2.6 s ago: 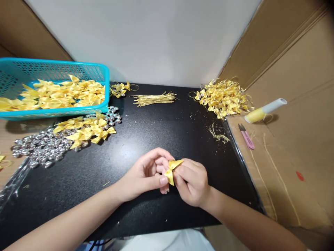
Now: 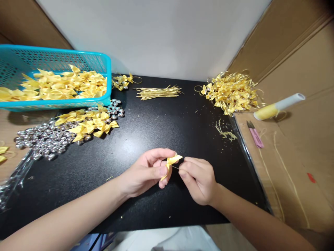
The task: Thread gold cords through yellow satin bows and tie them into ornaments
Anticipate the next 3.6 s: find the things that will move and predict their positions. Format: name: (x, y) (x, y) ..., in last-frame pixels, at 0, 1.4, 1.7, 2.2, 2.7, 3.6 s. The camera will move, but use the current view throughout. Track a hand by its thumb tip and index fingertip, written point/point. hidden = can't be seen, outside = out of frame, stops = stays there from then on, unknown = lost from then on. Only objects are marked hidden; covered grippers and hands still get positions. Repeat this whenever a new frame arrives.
yellow satin bow: (170, 163) (168, 162) (169, 161) (175, 162) (176, 158) (171, 144)
thin gold cord: (176, 167) (175, 166) (174, 166) hidden hidden (198, 138)
left hand: (125, 173)/(132, 158) (124, 172)/(131, 157) (124, 172)/(130, 156) (130, 173)/(135, 158) (133, 169)/(139, 154) (125, 155)/(129, 143)
right hand: (139, 173)/(141, 186) (136, 172)/(139, 185) (135, 171)/(138, 184) (134, 169)/(132, 178) (134, 161)/(131, 163) (176, 134)/(180, 129)

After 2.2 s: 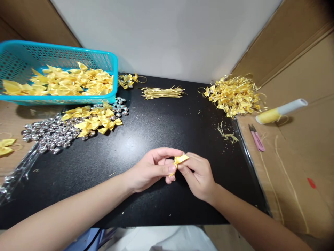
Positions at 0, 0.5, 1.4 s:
yellow satin bow: (177, 162) (178, 158) (173, 145)
left hand: (133, 171)/(138, 157) (136, 168)/(142, 154) (128, 154)/(132, 143)
right hand: (136, 168)/(134, 177) (137, 160)/(133, 162) (179, 135)/(183, 130)

